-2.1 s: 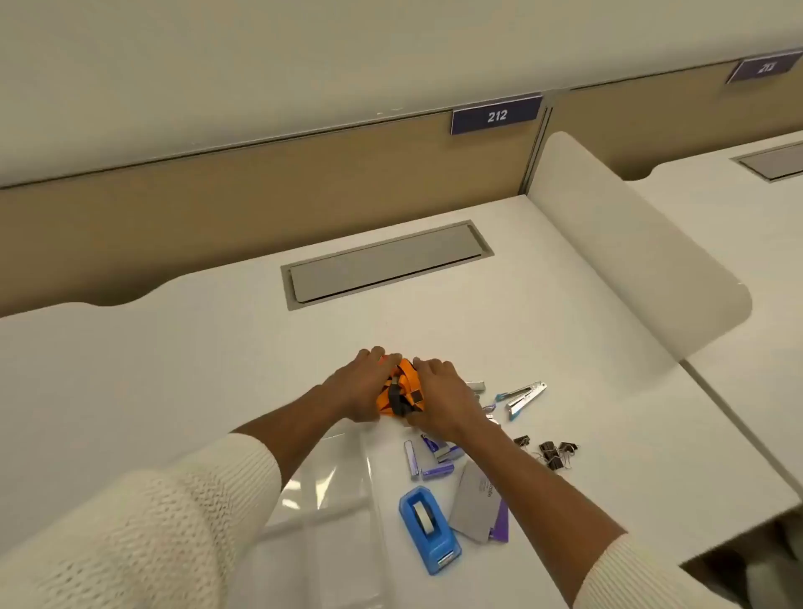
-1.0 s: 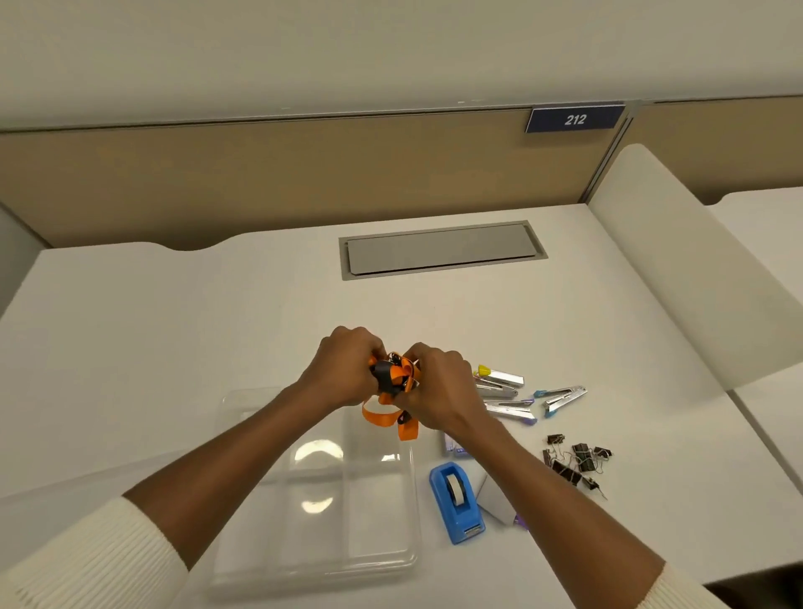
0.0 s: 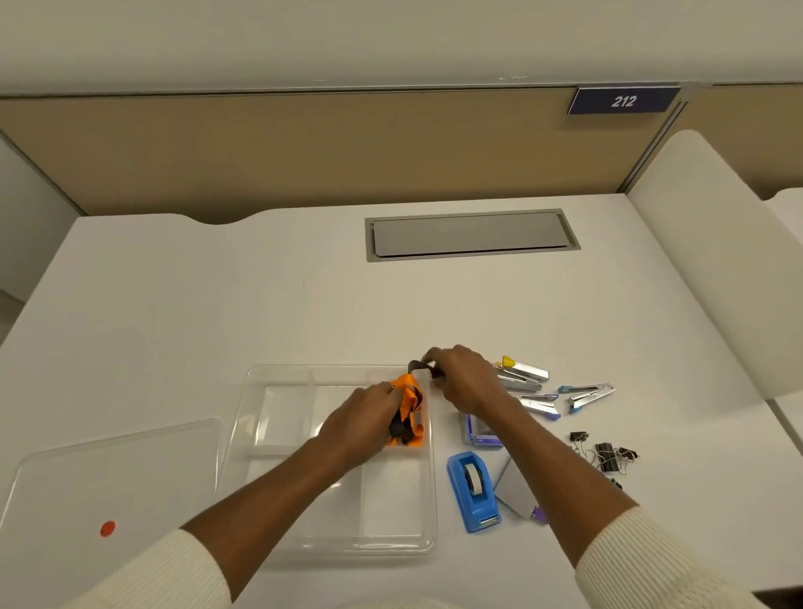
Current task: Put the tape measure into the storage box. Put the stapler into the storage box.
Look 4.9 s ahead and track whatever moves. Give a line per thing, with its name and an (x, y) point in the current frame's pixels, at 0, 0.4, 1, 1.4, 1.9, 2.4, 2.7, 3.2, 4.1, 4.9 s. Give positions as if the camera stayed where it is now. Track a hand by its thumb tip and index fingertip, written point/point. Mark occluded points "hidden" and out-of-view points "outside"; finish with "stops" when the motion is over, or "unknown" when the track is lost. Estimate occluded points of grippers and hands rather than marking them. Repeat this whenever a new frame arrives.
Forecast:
staplers with yellow and pink tips: (521, 374) (521, 374) (521, 374) (521, 374) (521, 374) (524, 382) (516, 370) (457, 345) hidden (327, 427)
staplers with blue and purple tips: (567, 401) (567, 401) (567, 401) (567, 401) (567, 401) (579, 387) (540, 398) (533, 382) (370, 399) (334, 396)
left hand: (390, 420)/(396, 410) (380, 401)/(373, 396) (377, 424)/(382, 427) (389, 431)/(385, 423) (499, 386)/(502, 364) (496, 382)/(516, 362) (502, 379)/(505, 358) (456, 366)/(455, 342) (345, 416)/(329, 410) (299, 447)/(290, 441)
right hand: (434, 376)/(425, 354) (406, 388)/(400, 381) (407, 439)/(398, 417) (422, 406)/(413, 404) (581, 423)/(569, 379) (577, 398)/(583, 376) (548, 410)/(550, 386) (534, 393)/(539, 374) (356, 407)/(372, 397) (329, 407)/(342, 389)

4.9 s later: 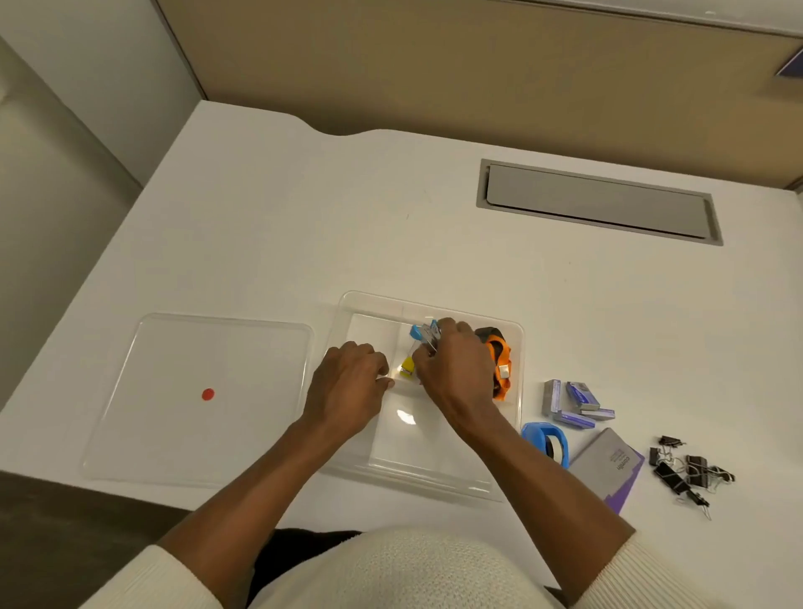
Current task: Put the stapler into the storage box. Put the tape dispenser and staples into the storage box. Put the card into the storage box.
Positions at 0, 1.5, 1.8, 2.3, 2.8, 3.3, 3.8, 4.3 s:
small purple staple boxes: (575, 404) (595, 417) (598, 418) (597, 393) (427, 361) (433, 434) (420, 427) (408, 421)
blue tape dispenser: (547, 443) (545, 451) (541, 448) (543, 447) (524, 422) (470, 426) (475, 438) (475, 438)
left hand: (390, 373)/(381, 366) (584, 427)/(601, 387) (584, 425)/(598, 398) (600, 403)/(601, 379) (436, 383)/(434, 352) (415, 442)/(430, 408) (454, 441)/(462, 407) (610, 490)/(597, 438)
right hand: (425, 344)/(438, 329) (526, 473)/(559, 448) (525, 478)/(559, 452) (522, 474)/(560, 449) (505, 419)/(562, 388) (450, 434)/(495, 405) (541, 441)/(563, 431) (626, 484)/(655, 493)

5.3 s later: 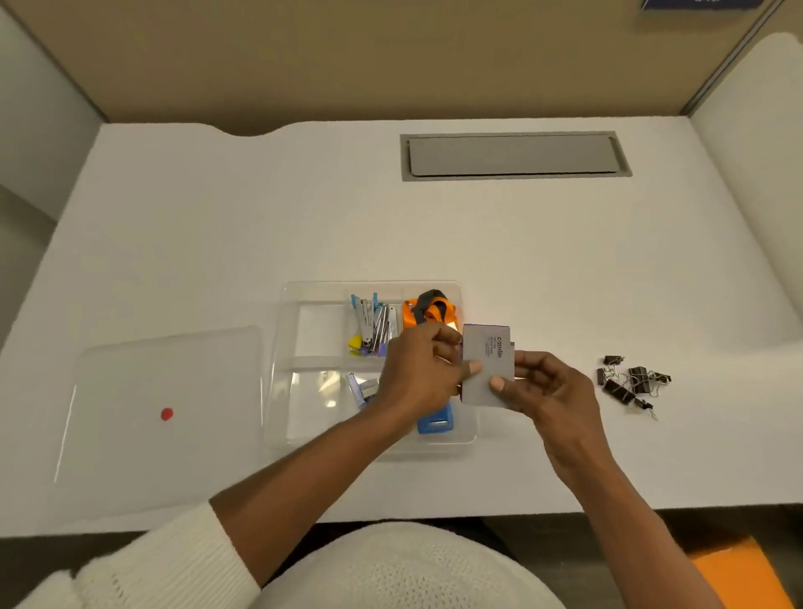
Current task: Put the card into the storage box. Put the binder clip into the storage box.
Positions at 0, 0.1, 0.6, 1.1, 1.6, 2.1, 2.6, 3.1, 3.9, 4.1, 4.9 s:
gray and purple cards: (487, 364) (448, 364) (321, 391) (302, 394) (306, 399) stops
black binder clips: (619, 388) (619, 388) (619, 388) (619, 388) (619, 388) (619, 388) (619, 388) (625, 387) (592, 356) (539, 331) (301, 324)
black binder clips: (644, 379) (644, 379) (644, 379) (644, 379) (644, 379) (644, 379) (644, 379) (645, 392) (644, 356) (586, 328) (330, 309)
left hand: (475, 362)/(456, 343) (443, 362)/(428, 341) (271, 384)/(259, 386) (269, 398)/(260, 399) (267, 400)/(253, 400) (493, 380)/(472, 374) (612, 414)/(614, 348) (613, 390)/(617, 370) (589, 367)/(588, 350) (546, 341)/(535, 325) (302, 331)/(298, 320)
right hand: (493, 380)/(504, 358) (466, 373)/(474, 356) (322, 384)/(343, 362) (299, 404)/(315, 374) (363, 396)/(368, 380) (620, 407)/(615, 399) (633, 419)/(676, 364) (626, 404)/(633, 382) (625, 361)/(633, 351) (572, 335)/(578, 325) (314, 326)/(319, 312)

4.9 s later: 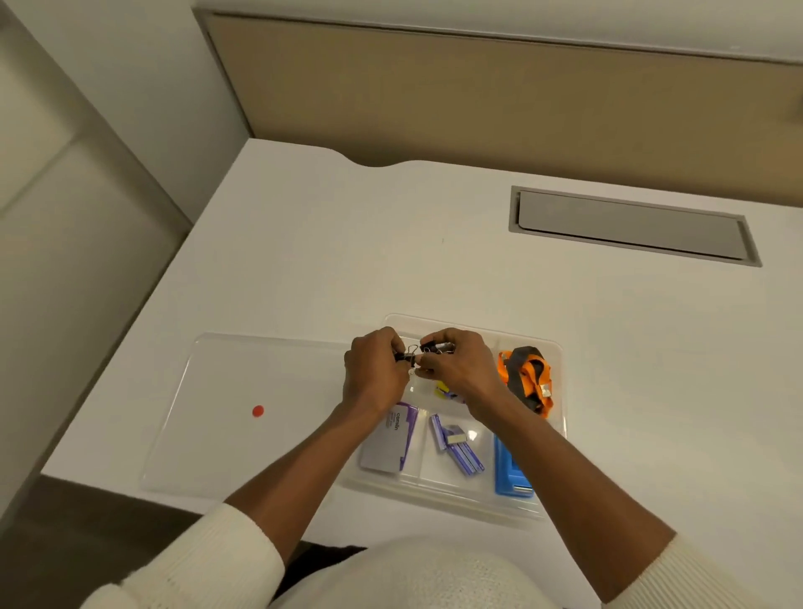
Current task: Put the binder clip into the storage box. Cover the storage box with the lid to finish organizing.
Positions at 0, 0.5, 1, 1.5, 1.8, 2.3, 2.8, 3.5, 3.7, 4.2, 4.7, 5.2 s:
black binder clips: (433, 348) (412, 356) (407, 348) stops
clear plastic lid with red dot: (257, 411) (257, 411) (257, 411) (257, 411) (257, 411) (250, 408) (284, 397) (258, 393) (223, 378) (345, 367) (464, 405) (463, 404)
left hand: (403, 363)/(402, 352) (398, 357)/(395, 349) (371, 366)/(362, 369) (299, 370)/(291, 385) (219, 391)/(185, 391) (219, 390)/(171, 394) (218, 370)/(194, 398) (182, 365)/(186, 381) (141, 361)/(149, 373) (260, 350)/(265, 357) (367, 383)/(370, 367) (374, 393)/(354, 354)
right hand: (418, 362)/(423, 348) (417, 360)/(417, 333) (407, 389)/(400, 365) (362, 383)/(356, 376) (295, 420)/(310, 385) (257, 415)/(301, 372) (238, 445)/(273, 399) (236, 441)/(261, 394) (258, 412)/(278, 369) (377, 395)/(416, 348) (518, 442)/(561, 397) (515, 435)/(550, 390)

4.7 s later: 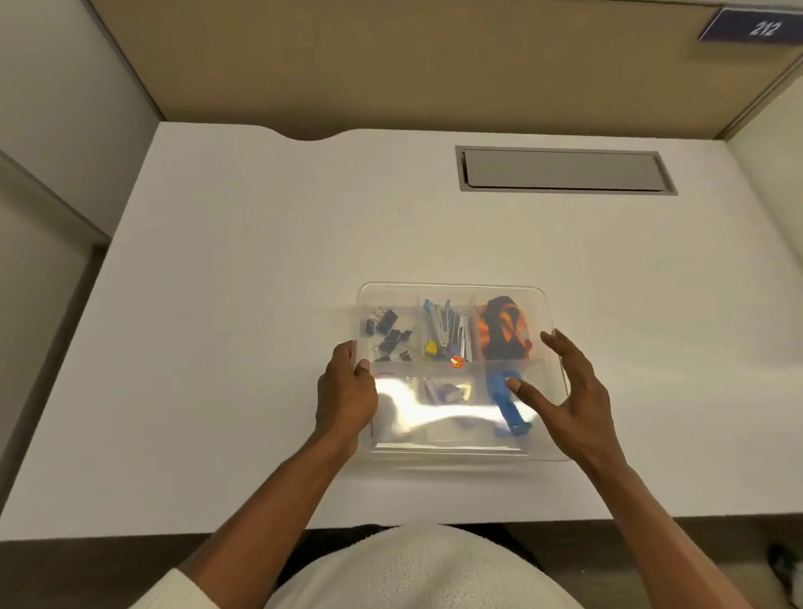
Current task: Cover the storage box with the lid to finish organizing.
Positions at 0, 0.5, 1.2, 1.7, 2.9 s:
left hand: (357, 360)/(355, 344) (365, 369)/(336, 335) (425, 359)/(375, 311) (437, 360)/(384, 286) (438, 359)/(392, 286)
right hand: (515, 383)/(543, 335) (507, 379)/(530, 332) (503, 372)/(530, 323) (491, 349)/(520, 311) (482, 337)/(510, 286)

